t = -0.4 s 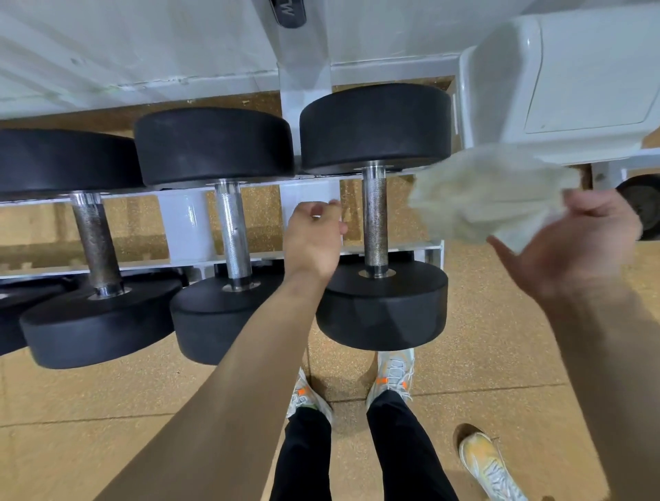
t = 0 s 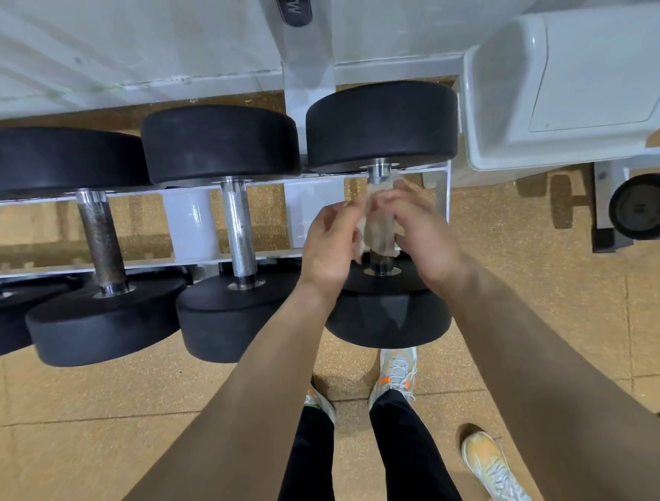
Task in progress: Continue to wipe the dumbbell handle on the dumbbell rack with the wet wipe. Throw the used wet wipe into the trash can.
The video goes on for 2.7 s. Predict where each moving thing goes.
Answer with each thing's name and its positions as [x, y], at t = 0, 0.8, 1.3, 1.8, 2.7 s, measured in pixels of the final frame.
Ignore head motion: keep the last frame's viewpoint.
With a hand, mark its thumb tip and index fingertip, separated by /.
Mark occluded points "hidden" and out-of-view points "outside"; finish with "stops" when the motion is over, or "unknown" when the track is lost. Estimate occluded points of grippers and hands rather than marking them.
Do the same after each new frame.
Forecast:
white wet wipe: [378, 219] [369, 208] [370, 223] [370, 216] [623, 221]
left hand: [364, 197]/[361, 211] [327, 225]/[331, 220] [315, 213]/[320, 208] [320, 219]/[324, 213] [594, 220]/[607, 208]
right hand: [374, 200]/[362, 200] [351, 196]/[341, 200] [351, 223]/[363, 226] [344, 217]/[362, 225] outside/[643, 204]

